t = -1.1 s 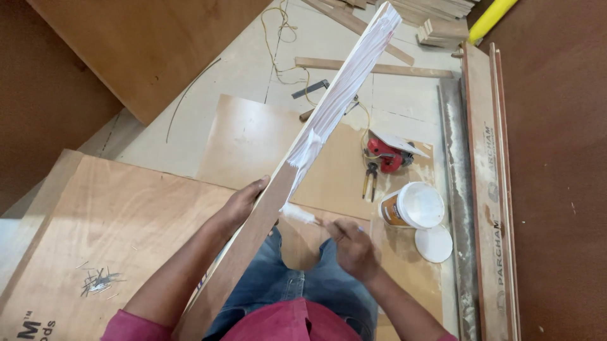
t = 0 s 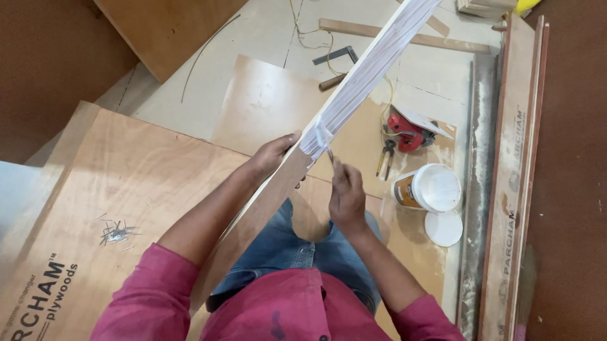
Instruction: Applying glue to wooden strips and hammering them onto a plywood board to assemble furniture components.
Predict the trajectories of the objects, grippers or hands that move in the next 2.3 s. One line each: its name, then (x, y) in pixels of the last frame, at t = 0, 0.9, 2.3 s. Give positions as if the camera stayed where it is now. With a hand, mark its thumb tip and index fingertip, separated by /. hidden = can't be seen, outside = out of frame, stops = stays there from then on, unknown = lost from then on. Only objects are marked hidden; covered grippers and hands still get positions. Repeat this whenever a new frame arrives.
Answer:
long wooden strip coated with glue: (308, 154) (319, 117) (316, 96)
small wooden glue spreader stick: (332, 158) (350, 124) (353, 77)
left hand: (296, 132)/(313, 150) (295, 108)/(317, 121) (275, 124)/(293, 139)
right hand: (338, 182)/(335, 160) (314, 134)/(330, 144) (359, 94)/(352, 85)

